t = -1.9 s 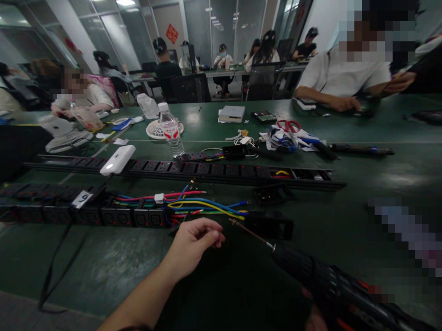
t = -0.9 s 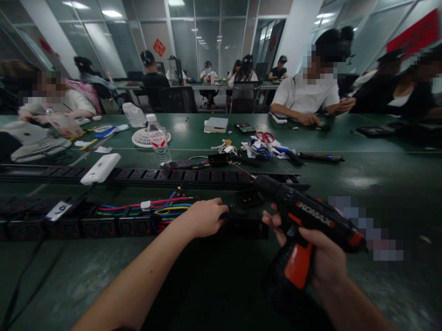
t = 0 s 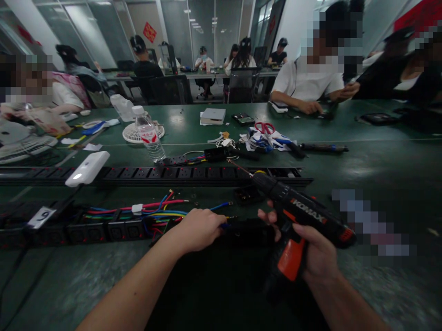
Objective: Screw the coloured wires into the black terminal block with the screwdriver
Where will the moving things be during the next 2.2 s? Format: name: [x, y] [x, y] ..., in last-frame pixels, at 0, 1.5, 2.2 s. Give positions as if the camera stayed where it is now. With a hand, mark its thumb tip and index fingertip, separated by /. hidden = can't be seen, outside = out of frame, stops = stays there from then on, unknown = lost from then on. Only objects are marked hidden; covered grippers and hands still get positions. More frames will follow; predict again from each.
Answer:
black and orange cordless screwdriver: [298, 219] [288, 214] [286, 214]
right hand: [292, 222]/[276, 206] [283, 218]/[267, 205] [280, 216]/[267, 204]

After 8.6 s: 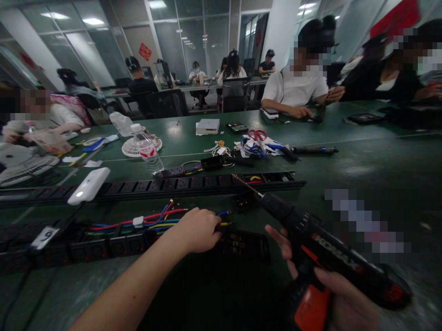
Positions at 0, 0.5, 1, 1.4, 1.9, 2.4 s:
black terminal block: [244, 246] [241, 251] [242, 256] stops
bundle of coloured wires: [181, 220] [187, 225] [192, 228] stops
left hand: [221, 233]/[218, 229] [217, 239]/[216, 238] [212, 249]/[210, 249] [213, 242]/[211, 243] [217, 244]/[213, 242] [218, 244]/[215, 244]

